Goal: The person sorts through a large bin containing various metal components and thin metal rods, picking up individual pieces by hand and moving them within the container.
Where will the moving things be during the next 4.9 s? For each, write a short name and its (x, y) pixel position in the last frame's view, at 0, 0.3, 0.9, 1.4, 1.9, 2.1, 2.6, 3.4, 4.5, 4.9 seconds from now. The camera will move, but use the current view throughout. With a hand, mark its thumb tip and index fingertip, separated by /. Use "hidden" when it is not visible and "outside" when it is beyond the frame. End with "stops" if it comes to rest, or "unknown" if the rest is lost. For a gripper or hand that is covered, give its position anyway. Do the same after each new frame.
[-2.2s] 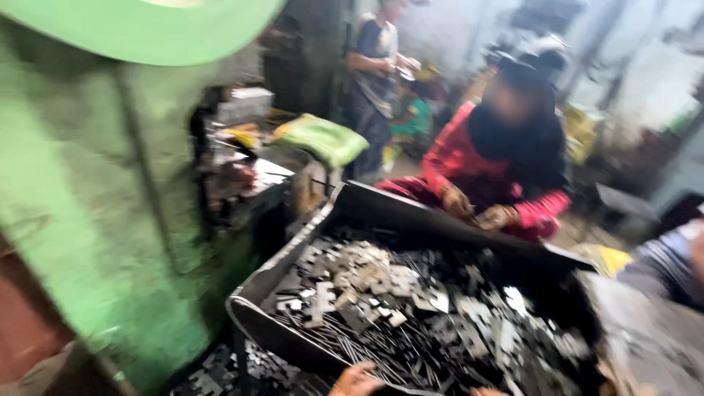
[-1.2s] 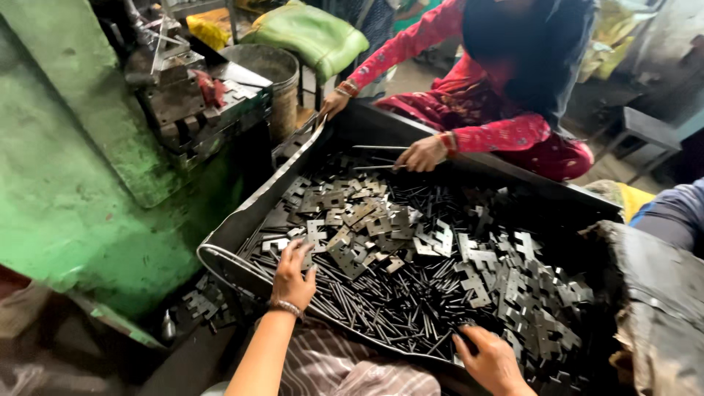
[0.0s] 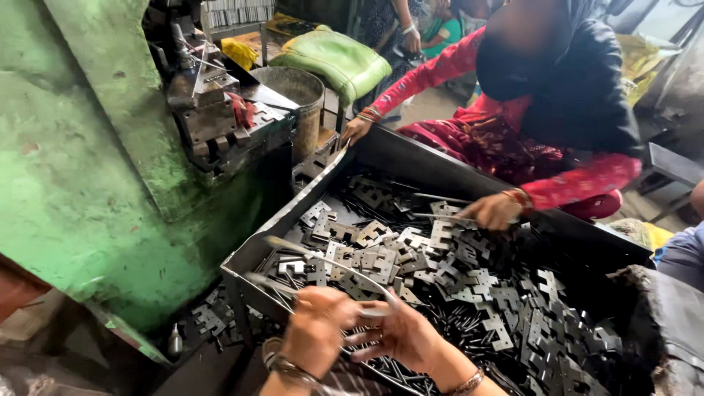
long metal tongs: (330, 282) (407, 299) (387, 295) (361, 213) (362, 255) (387, 281) (498, 334) (351, 262) (349, 237) (383, 269)
left hand: (343, 312)/(351, 306) (422, 370)/(428, 369) (326, 277)/(321, 258) (325, 270)/(320, 260) (325, 271)/(321, 261) (322, 270)/(317, 259) (317, 271)/(315, 263) (305, 265)/(303, 247) (316, 270)/(311, 254) (314, 269)/(311, 255)
right hand: (392, 298)/(358, 306) (428, 324)/(391, 309) (398, 305)/(387, 282) (348, 231)/(367, 223) (385, 275)/(382, 243) (422, 298)/(412, 262) (533, 369)/(520, 330) (381, 277)/(359, 249) (351, 243)/(371, 218) (409, 286)/(402, 254)

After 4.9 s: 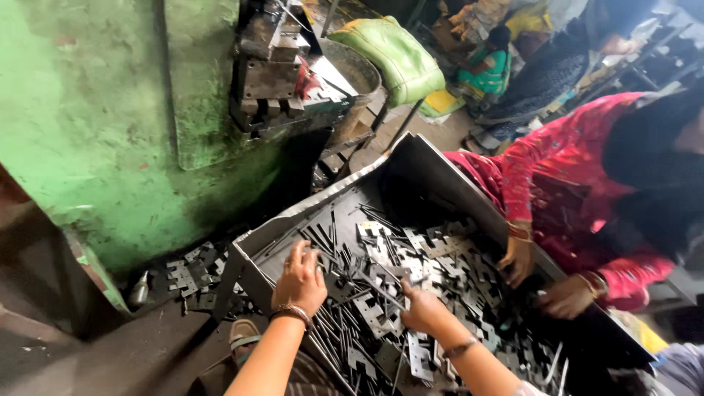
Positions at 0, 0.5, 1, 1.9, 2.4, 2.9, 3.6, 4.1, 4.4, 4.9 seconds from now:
long metal tongs: (381, 286) (457, 383) (398, 247) (477, 336) (510, 358) (524, 390) outside outside outside (459, 386)
left hand: (318, 271)/(319, 255) (322, 273)/(323, 256) (320, 272)/(320, 256) (319, 273)/(317, 259) (320, 272)/(319, 257) (337, 291)/(339, 287) (318, 295)/(325, 285) (346, 305)/(356, 297) (461, 392)/(472, 391) outside
right hand: (404, 312)/(405, 276) outside/(466, 354) (402, 270)/(428, 250) (509, 387)/(503, 342) outside/(542, 382) outside outside outside outside outside/(500, 386)

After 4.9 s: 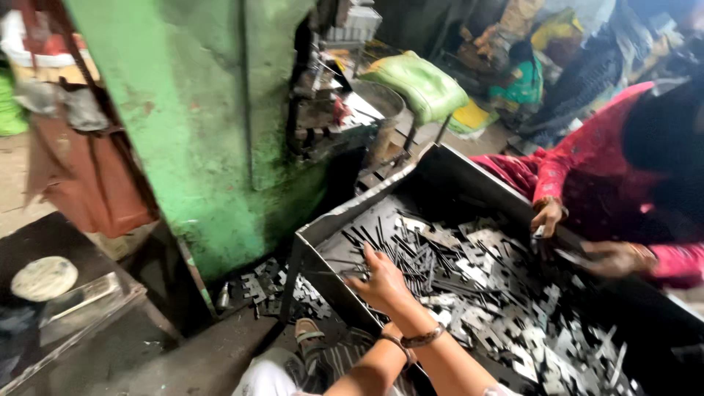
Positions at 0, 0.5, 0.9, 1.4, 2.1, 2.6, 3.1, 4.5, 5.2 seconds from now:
long metal tongs: (339, 275) (65, 371) stops
notched metal hinge plate: hidden hidden hidden (296, 268) (263, 298) (271, 266) (255, 268) (539, 229) (539, 229)
notched metal hinge plate: hidden hidden hidden hidden (409, 262) (389, 285) (394, 252) (542, 233) (542, 233)
left hand: (427, 326)/(429, 308) (315, 294)/(309, 269) (249, 321)/(242, 308) (296, 313)/(302, 289) (262, 287)/(262, 270) (288, 275)/(263, 259) (277, 266)/(276, 261) (323, 301)/(319, 292) (282, 326)/(288, 295)
right hand: (348, 282)/(365, 246) (466, 281)/(466, 257) (402, 286)/(400, 265) (405, 284)/(408, 259) (422, 262)/(417, 249) (394, 304)/(397, 281) (404, 262)/(396, 253) (421, 246)/(422, 227) (429, 258)/(434, 242)

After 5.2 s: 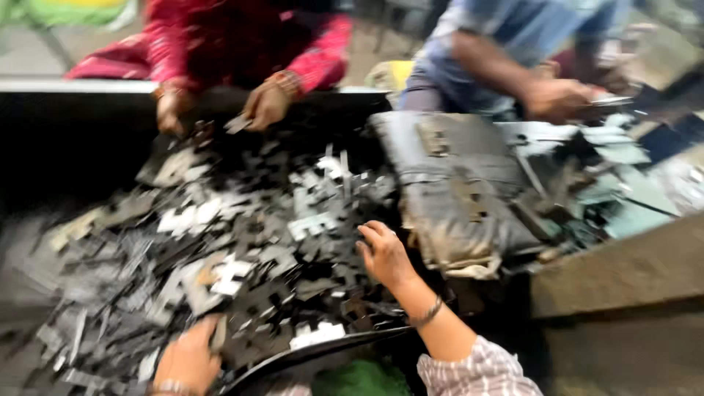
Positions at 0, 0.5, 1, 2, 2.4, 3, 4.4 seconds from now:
notched metal hinge plate: (471, 198) (455, 187) (455, 187) (472, 197) (472, 197) hidden hidden
notched metal hinge plate: (474, 201) (459, 190) (459, 190) (475, 198) (475, 198) hidden hidden
notched metal hinge plate: hidden hidden hidden hidden (190, 311) (133, 332) (452, 193)
notched metal hinge plate: hidden hidden hidden hidden (346, 242) (328, 255) (460, 195)
thin metal rod: hidden hidden hidden (205, 332) (186, 324) (154, 311) hidden
right hand: (366, 243)/(368, 225) (453, 207)/(476, 200) (452, 204)/(475, 194) (340, 266)/(342, 236) (351, 242)/(350, 233) (334, 240)/(329, 237) (347, 247)/(350, 233)

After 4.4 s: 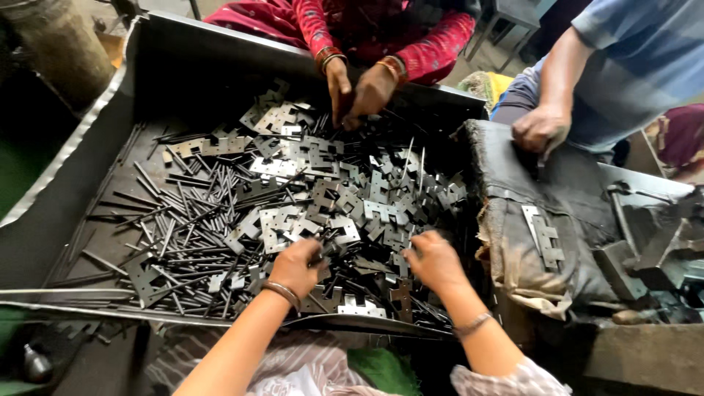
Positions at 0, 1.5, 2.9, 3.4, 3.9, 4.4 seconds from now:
notched metal hinge plate: (319, 254) (344, 275) (544, 236) (544, 236) (544, 236) hidden
notched metal hinge plate: hidden (358, 306) (552, 239) (552, 239) (552, 239) hidden
notched metal hinge plate: hidden hidden (309, 215) (324, 243) (287, 228) (342, 279)
notched metal hinge plate: hidden hidden hidden (412, 266) (429, 249) (352, 292)
left hand: (320, 261)/(319, 247) (326, 241)/(346, 250) (300, 237)/(292, 219) (333, 268)/(331, 265) (296, 230)/(300, 231) (332, 248)/(347, 256)
right hand: (411, 252)/(417, 239) (358, 304)/(355, 279) (433, 268)/(435, 256) (432, 268)/(424, 259) (433, 256)/(438, 235) (352, 292)/(352, 258)

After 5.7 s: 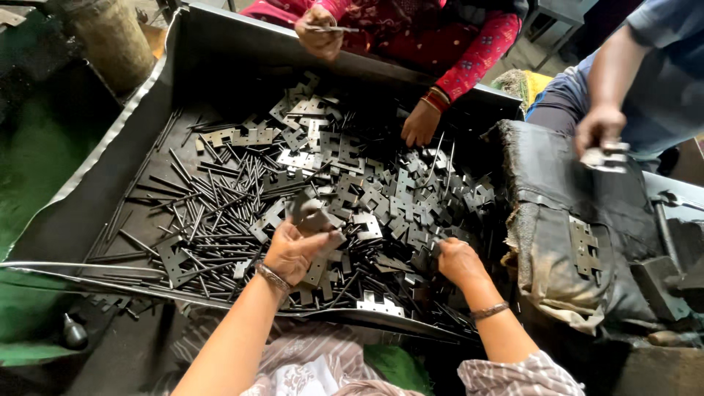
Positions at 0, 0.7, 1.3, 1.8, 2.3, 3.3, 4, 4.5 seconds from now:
notched metal hinge plate: (312, 216) (347, 264) (352, 265) (547, 207) (565, 239) hidden hidden hidden
notched metal hinge plate: (436, 246) (443, 254) (382, 250) (550, 210) (571, 243) hidden hidden hidden
notched metal hinge plate: hidden hidden hidden hidden (315, 253) (300, 229) (229, 242) (331, 262)
notched metal hinge plate: hidden hidden hidden hidden hidden (413, 238) (359, 257) (345, 283)
left hand: (332, 236)/(327, 213) (341, 257)/(340, 254) (340, 237)/(361, 242) (294, 294)/(311, 265) (298, 296)/(316, 264) (278, 232)/(280, 213) (210, 221)/(226, 203) (323, 251)/(348, 258)
right hand: (443, 253)/(439, 243) (464, 248)/(462, 240) (392, 269)/(397, 234) (538, 230)/(552, 205) (435, 226)/(449, 207) (404, 261)/(396, 244) (381, 275)/(365, 260) (347, 295)/(345, 272)

